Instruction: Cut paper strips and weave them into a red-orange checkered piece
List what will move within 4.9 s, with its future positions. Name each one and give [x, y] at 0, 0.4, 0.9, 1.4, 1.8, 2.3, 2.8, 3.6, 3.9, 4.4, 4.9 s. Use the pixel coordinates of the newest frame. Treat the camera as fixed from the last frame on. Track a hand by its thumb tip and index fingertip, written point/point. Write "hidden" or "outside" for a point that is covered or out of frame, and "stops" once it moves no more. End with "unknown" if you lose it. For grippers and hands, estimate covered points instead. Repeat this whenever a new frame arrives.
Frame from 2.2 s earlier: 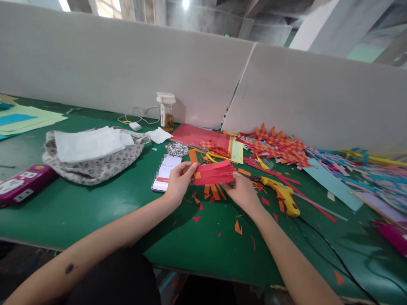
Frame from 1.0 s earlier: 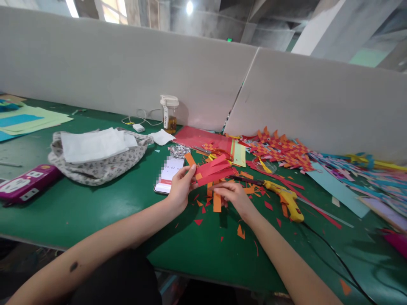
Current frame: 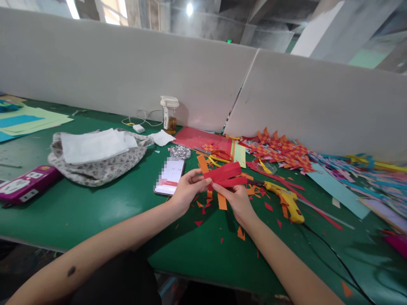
red paper strip weave with orange band: [223, 175] [214, 164] [205, 167] [214, 204] [214, 209] stops
folded orange paper strip: [222, 199] [216, 189] [215, 181] [259, 177] [251, 181] [244, 182] [223, 193] [238, 179] [258, 171] [233, 194] [232, 191]
left hand: [212, 178]/[205, 173] [204, 170]/[196, 164] [191, 171]/[186, 161] [206, 203]/[201, 191] [205, 201]/[202, 183] [215, 191]/[207, 195] [222, 198]/[212, 191] [212, 194]/[210, 189] [195, 200]/[198, 199] [197, 207]/[199, 206] [198, 207]/[199, 201]
right hand: [215, 184]/[213, 180] [221, 179]/[217, 174] [224, 190]/[213, 174] [261, 176]/[263, 167] [249, 177]/[258, 162] [242, 183]/[239, 171] [235, 196]/[222, 181] [236, 185]/[245, 172] [254, 181]/[253, 180] [228, 197]/[236, 204] [227, 202]/[230, 200]

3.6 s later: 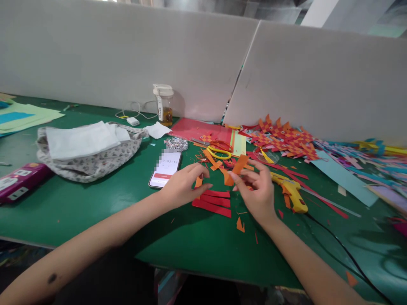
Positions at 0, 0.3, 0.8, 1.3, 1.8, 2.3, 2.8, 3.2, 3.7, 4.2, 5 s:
folded orange paper strip: [237, 169] [258, 160] [232, 186] [231, 182] [228, 190] [227, 197] [224, 203] [226, 206] [227, 206] [225, 201] [227, 198]
left hand: [208, 186]/[207, 181] [191, 192]/[194, 192] [194, 199]/[196, 199] [195, 200]/[196, 193] [196, 199]/[200, 189] [195, 199]/[208, 182] [195, 200]/[208, 183] [196, 201]/[208, 184] [195, 201]/[209, 184] [191, 193]/[201, 192] [195, 201]/[200, 195]
right hand: [234, 176]/[245, 161] [254, 171]/[253, 170] [227, 189]/[235, 196] [226, 194]/[229, 192] [222, 193]/[220, 188] [221, 197]/[212, 189] [215, 208]/[205, 195] [216, 209]/[207, 195] [213, 210]/[204, 193] [218, 201]/[217, 199] [215, 203]/[223, 200]

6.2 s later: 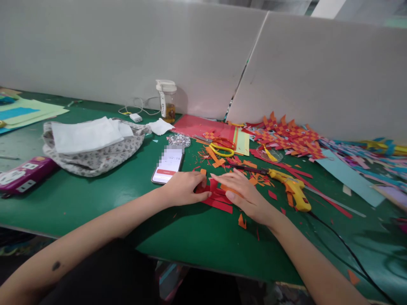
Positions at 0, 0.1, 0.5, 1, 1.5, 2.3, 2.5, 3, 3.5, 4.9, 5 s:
folded orange paper strip: [226, 188] [226, 188] [234, 190] [256, 170] [262, 187] [258, 197] [258, 197] [269, 226] [228, 208] [217, 206] [215, 205]
left hand: [210, 194]/[202, 189] [210, 193]/[202, 188] [209, 195]/[202, 188] [216, 201]/[202, 188] [215, 194]/[202, 188] [210, 189]/[211, 190] [211, 189]/[209, 190] [206, 186]/[205, 188] [203, 182]/[203, 188] stops
right hand: [224, 194]/[211, 176] [225, 192]/[213, 175] [235, 194]/[240, 192] [251, 166]/[252, 169] [253, 172]/[249, 162] [242, 172]/[235, 167] [242, 172]/[235, 164] [266, 184]/[244, 158] [220, 183]/[224, 173] [221, 186]/[215, 182] [222, 190]/[212, 184]

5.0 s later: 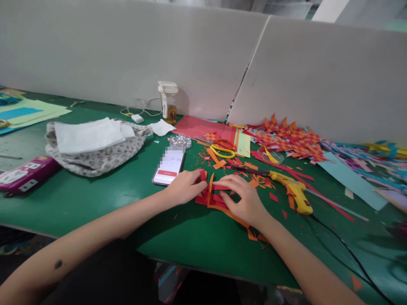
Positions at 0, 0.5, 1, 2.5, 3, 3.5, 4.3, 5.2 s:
red paper strip weave with orange band: [214, 197] [208, 194] [209, 196] [212, 197] [212, 197] [213, 193] [224, 170] [218, 186]
folded orange paper strip: [216, 207] [219, 204] [214, 210] [202, 218] [202, 217] [204, 213] [224, 186] [221, 204]
left hand: [204, 183]/[204, 187] [204, 183]/[203, 187] [204, 183]/[203, 188] [194, 191]/[199, 195] unknown
right hand: [222, 191]/[213, 186] [216, 202]/[210, 205] [219, 192]/[216, 192] [214, 216]/[211, 208] [225, 198]/[221, 203] [217, 204]/[213, 185] [271, 163]/[254, 160] [223, 185]/[225, 171]

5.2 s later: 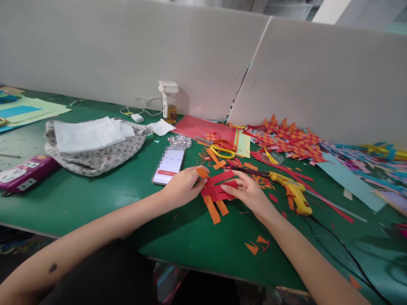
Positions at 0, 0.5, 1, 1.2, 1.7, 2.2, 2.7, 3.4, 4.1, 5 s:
red paper strip weave with orange band: [218, 186] [217, 194] [214, 194] [213, 195] [213, 192] [213, 192] [211, 193] [211, 193] [211, 203] [214, 191]
folded orange paper strip: [221, 204] [220, 202] [221, 202] [219, 198] [204, 180] [199, 176] [195, 176] [195, 176] [198, 179] [199, 178]
left hand: [206, 179]/[209, 177] [203, 189]/[206, 188] [211, 212]/[215, 184] [210, 213]/[217, 188] [206, 194]/[209, 190] [204, 185]/[206, 185] [200, 185]/[205, 182] [200, 185]/[205, 183] [206, 194]/[206, 188] [206, 191]/[207, 190]
right hand: [224, 185]/[225, 171] [225, 185]/[230, 166] [222, 184]/[228, 163] [223, 181]/[229, 160] [215, 191]/[216, 173] [213, 188]/[213, 173] [208, 192]/[208, 173] [213, 193]/[205, 181] [211, 211]/[202, 192] [219, 195]/[207, 183]

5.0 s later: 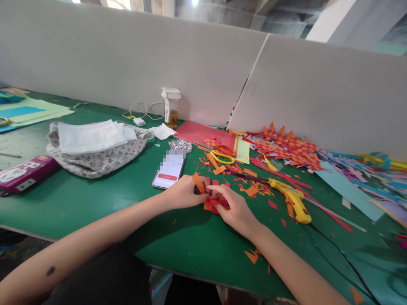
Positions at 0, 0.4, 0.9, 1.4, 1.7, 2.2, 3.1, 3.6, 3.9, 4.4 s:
folded orange paper strip: [199, 183] [200, 184] [197, 193] [197, 198] [195, 199] [198, 199] [220, 201] [223, 201] [218, 200] [217, 200]
left hand: [206, 196]/[206, 195] [205, 196]/[207, 199] [209, 202]/[209, 200] [208, 202]/[214, 200] [207, 203]/[214, 204] [212, 207]/[216, 201] [210, 203]/[216, 194] [208, 201]/[213, 182] [209, 199]/[213, 168] [215, 209]/[217, 181]
right hand: [218, 200]/[207, 188] [215, 206]/[205, 190] [234, 195]/[229, 186] [226, 196]/[226, 186] [225, 198]/[226, 189] [233, 210]/[226, 202] [241, 206]/[240, 209] [244, 188]/[241, 180] [229, 194]/[229, 190] [229, 195]/[221, 182]

